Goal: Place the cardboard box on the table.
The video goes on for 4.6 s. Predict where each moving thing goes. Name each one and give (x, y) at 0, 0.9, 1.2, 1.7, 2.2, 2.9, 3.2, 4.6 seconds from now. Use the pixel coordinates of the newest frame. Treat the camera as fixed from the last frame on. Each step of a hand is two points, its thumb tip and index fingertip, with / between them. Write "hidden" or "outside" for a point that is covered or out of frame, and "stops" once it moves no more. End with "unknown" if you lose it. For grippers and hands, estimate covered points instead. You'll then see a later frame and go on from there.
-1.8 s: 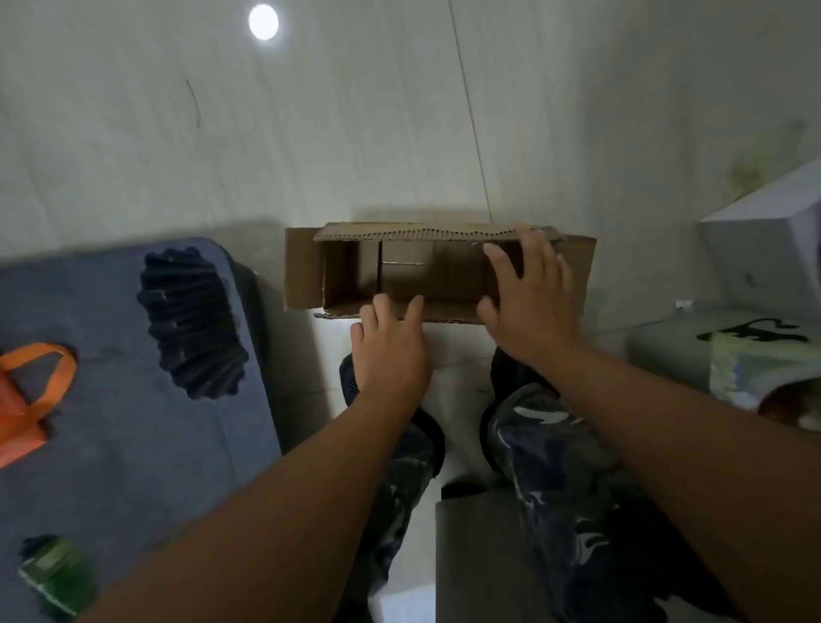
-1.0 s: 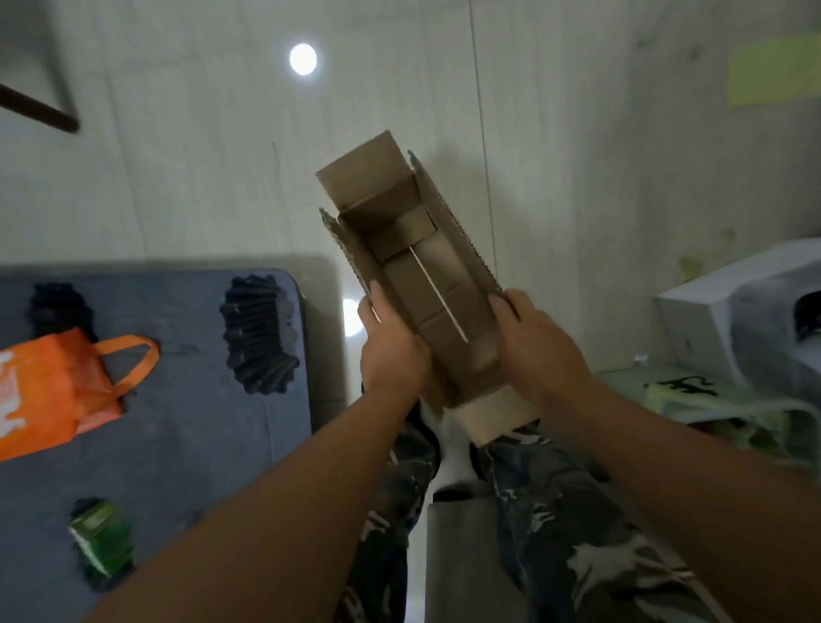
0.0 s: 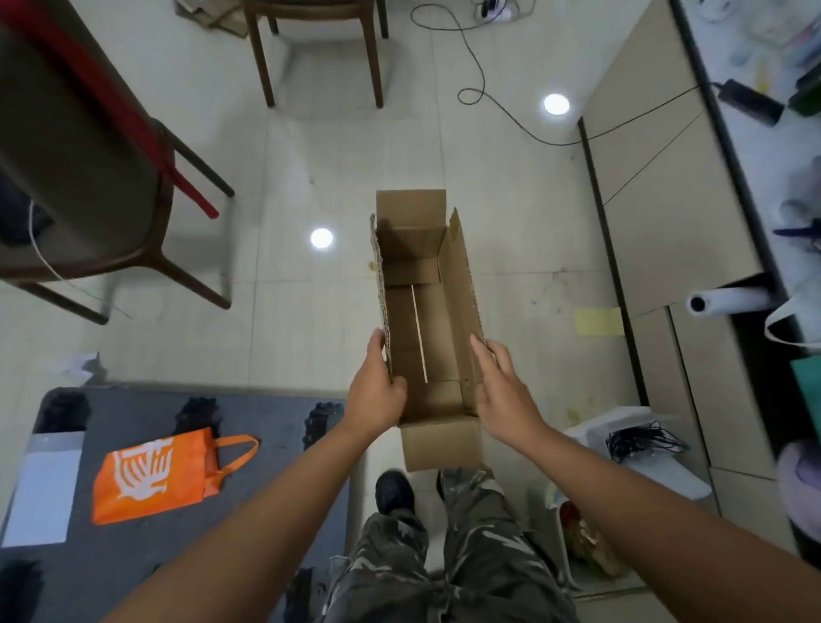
long brown cardboard box: (426, 328) (451, 96) (427, 18) outside outside outside outside outside
left hand: (395, 377)/(375, 322) (428, 114)/(414, 71) (398, 34)/outside outside outside outside outside outside
right hand: (482, 383)/(475, 333) (489, 138)/(488, 93) (462, 59)/(482, 21) outside outside outside outside outside

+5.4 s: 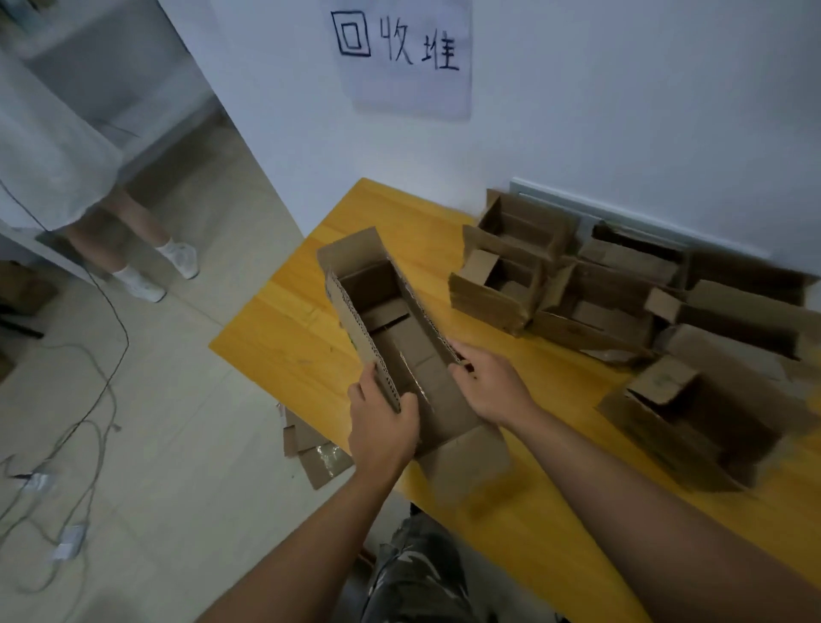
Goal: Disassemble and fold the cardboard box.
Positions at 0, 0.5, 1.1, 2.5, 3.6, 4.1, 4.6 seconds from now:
long brown cardboard box: (404, 353) (359, 327) (387, 302) (354, 359) (410, 428) (414, 423) (418, 406)
yellow utility knife: (484, 392) (484, 392) (484, 392) (474, 398) (471, 439) (456, 393) (453, 364)
left hand: (404, 391)/(371, 358) (372, 369)/(364, 341) (408, 332)/(407, 312) (401, 391)/(406, 342) (418, 418)/(379, 345) (412, 356)/(411, 315) (412, 323)/(420, 301)
right hand: (452, 360)/(448, 331) (438, 328)/(437, 317) (432, 365)/(489, 338) (477, 408)/(485, 400) (445, 454)/(458, 432) (434, 411)/(442, 392) (441, 376)/(449, 363)

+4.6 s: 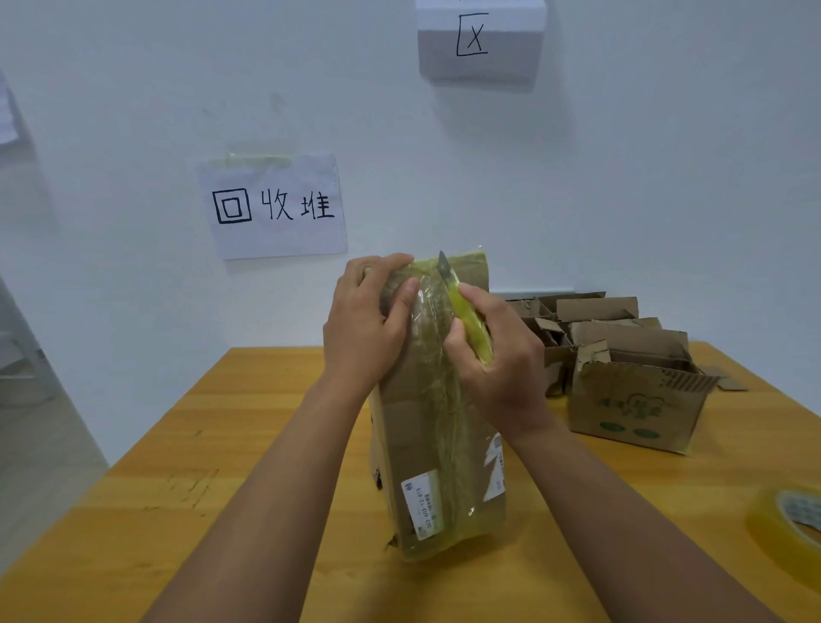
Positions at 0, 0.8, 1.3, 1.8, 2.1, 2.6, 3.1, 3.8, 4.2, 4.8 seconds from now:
long brown cardboard box: (440, 403) (436, 400) (438, 399) (435, 399) (431, 397) (420, 386) (418, 383) (417, 376) (417, 374) (389, 376)
yellow utility knife: (464, 308) (444, 296) (440, 296) (434, 319) (435, 317) (434, 357) (436, 366) (449, 426) (457, 433) (443, 406)
left hand: (410, 279)/(410, 258) (401, 274)/(396, 256) (403, 274)/(398, 257) (395, 275)/(389, 253) (411, 309)/(387, 253) (397, 322)/(383, 283) (410, 365)/(402, 327) (405, 360)/(396, 323) (418, 396)/(380, 355) (425, 416)/(406, 376)
right hand: (460, 320)/(467, 286) (441, 293)/(442, 266) (442, 298)/(440, 275) (437, 322)/(434, 301) (439, 318)/(437, 296) (437, 351)/(432, 332) (436, 364)/(433, 344) (454, 430)/(452, 406) (455, 430)/(452, 406) (437, 405)/(432, 382)

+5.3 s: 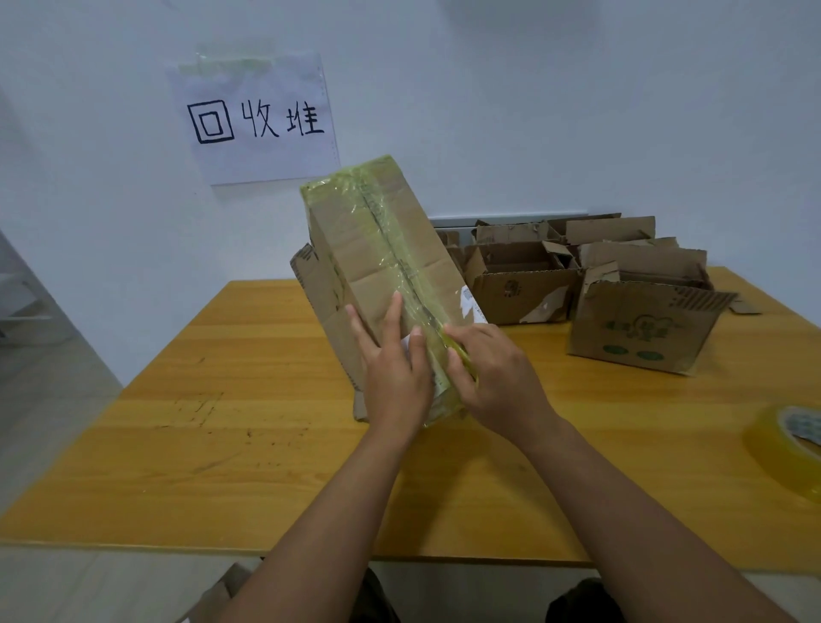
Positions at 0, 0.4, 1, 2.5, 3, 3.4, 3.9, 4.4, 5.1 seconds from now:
long brown cardboard box: (391, 293) (389, 290) (374, 288) (366, 354) (365, 352) (366, 353) (356, 350) (355, 350) (351, 360)
yellow utility knife: (455, 347) (464, 371) (517, 421) (487, 309) (478, 326) (456, 337) (515, 336) (469, 339) (530, 322)
left hand: (417, 324)/(400, 289) (409, 321)/(393, 288) (385, 309)/(365, 280) (435, 368)/(408, 328) (438, 392)/(411, 344) (435, 383)/(413, 350) (430, 369)/(406, 342) (432, 375)/(408, 348) (444, 376)/(418, 351)
right hand: (454, 356)/(448, 332) (468, 382)/(460, 359) (514, 416)/(505, 392) (483, 312)/(482, 290) (465, 328)/(455, 319) (451, 340)/(439, 325) (499, 335)/(481, 327) (454, 341)/(438, 322) (519, 322)/(509, 291)

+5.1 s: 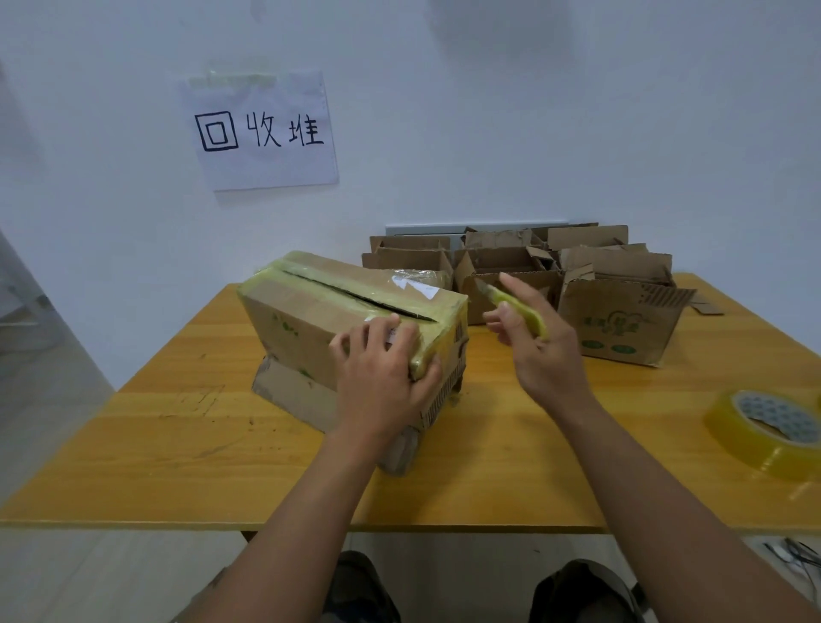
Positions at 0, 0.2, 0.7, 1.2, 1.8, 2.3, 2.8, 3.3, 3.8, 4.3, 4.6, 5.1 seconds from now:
long brown cardboard box: (353, 344) (336, 366) (339, 368) (326, 379) (329, 410) (328, 393) stops
yellow utility knife: (512, 307) (503, 314) (502, 319) (465, 311) (474, 320) (486, 332) (490, 343) (482, 339) (487, 335) (489, 332) (491, 321) (508, 318)
left hand: (436, 358)/(413, 337) (463, 366)/(426, 349) (432, 328)/(432, 295) (426, 351)/(420, 303) (429, 349)/(430, 338) (444, 355)/(449, 324) (434, 341)/(440, 323) (436, 339)/(441, 323) (437, 336)/(440, 323) (435, 326)/(438, 324) (434, 324)/(438, 323) (432, 333)/(437, 331)
right hand: (502, 307)/(494, 280) (487, 309)/(484, 278) (487, 310)/(479, 285) (455, 306)/(444, 289) (467, 319)/(461, 300) (480, 329)/(476, 327) (486, 342)/(480, 339) (481, 330)/(477, 337) (487, 324)/(483, 330) (486, 325)/(485, 327) (486, 318)/(485, 316) (505, 309)/(506, 316)

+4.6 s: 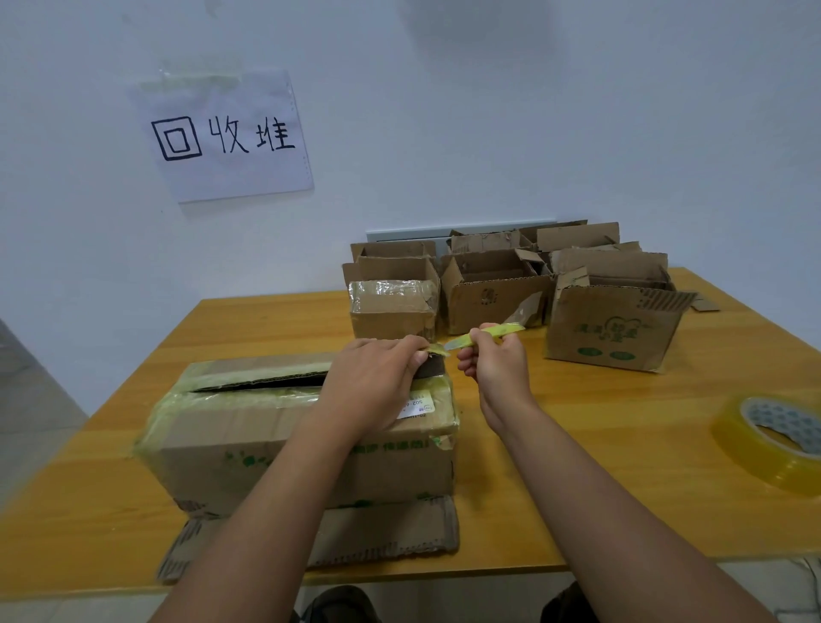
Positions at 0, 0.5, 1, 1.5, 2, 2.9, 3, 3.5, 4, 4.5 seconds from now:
yellow utility knife: (482, 337) (501, 332) (487, 338) (495, 358) (502, 361) (495, 371) (500, 373) (525, 372) (454, 342) (441, 328)
left hand: (421, 348)/(426, 343) (419, 357)/(425, 355) (427, 375)/(419, 365) (445, 394)/(423, 372) (471, 427)/(426, 368) (477, 427)/(430, 366) (478, 426)/(430, 365) (477, 425)/(432, 366) (464, 422)/(431, 370) (369, 423)/(349, 357)
right hand: (477, 333)/(476, 332) (497, 323)/(499, 330) (498, 317)/(470, 347) (504, 340)/(480, 374) (509, 344)/(481, 374) (500, 358)/(484, 371) (503, 359)/(487, 371) (536, 353)/(514, 356) (458, 340)/(442, 321) (440, 323)/(428, 304)

